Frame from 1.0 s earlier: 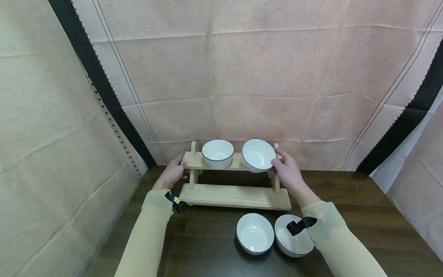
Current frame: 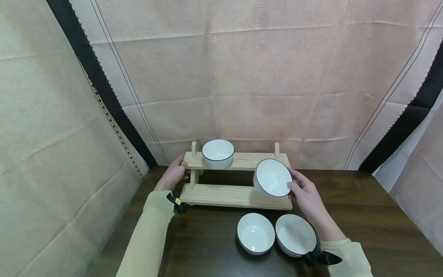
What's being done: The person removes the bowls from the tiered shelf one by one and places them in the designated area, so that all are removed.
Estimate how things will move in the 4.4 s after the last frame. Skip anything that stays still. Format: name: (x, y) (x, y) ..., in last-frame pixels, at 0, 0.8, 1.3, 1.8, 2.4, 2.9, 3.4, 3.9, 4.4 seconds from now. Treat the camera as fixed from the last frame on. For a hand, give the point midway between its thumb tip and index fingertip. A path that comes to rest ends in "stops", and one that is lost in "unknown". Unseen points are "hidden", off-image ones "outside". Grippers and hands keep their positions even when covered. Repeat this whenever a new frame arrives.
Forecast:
white bowl with dark rim: (273, 178) (278, 189) (279, 194) (284, 199) (288, 205) (294, 208) (307, 210) (321, 214) (332, 217)
right hand: (286, 174) (289, 183) (289, 186) (293, 191) (297, 196) (304, 197) (318, 197) (329, 199) (338, 201)

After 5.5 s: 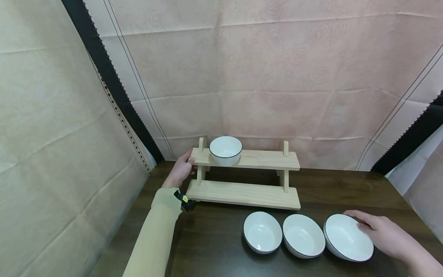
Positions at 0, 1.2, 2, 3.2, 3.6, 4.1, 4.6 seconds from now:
white bowl with dark rim: (348, 238) (352, 243) (353, 244) (354, 250) stops
right hand: (346, 219) (347, 223) (348, 224) (348, 221) (349, 214) (344, 209) (325, 196)

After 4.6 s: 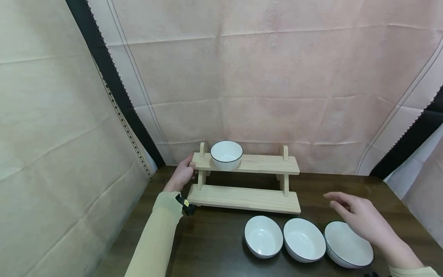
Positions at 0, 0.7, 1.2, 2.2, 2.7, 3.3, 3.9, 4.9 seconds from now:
white bowl with dark rim: (226, 155) (226, 155) (226, 155) (226, 155) (227, 156) (225, 157) (228, 157) (236, 168)
right hand: (325, 199) (285, 179) (254, 154) (234, 151) (234, 151) (236, 153) (239, 156) (248, 165)

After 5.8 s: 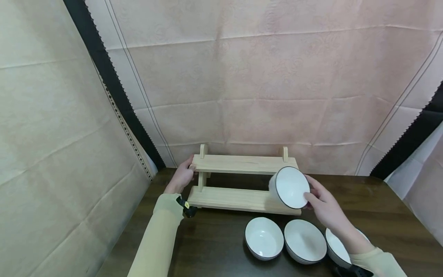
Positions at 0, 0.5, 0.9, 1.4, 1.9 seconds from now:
white bowl with dark rim: (289, 188) (331, 196) (356, 205) (390, 223) (395, 238)
right hand: (302, 183) (348, 194) (375, 202) (411, 214) (408, 222)

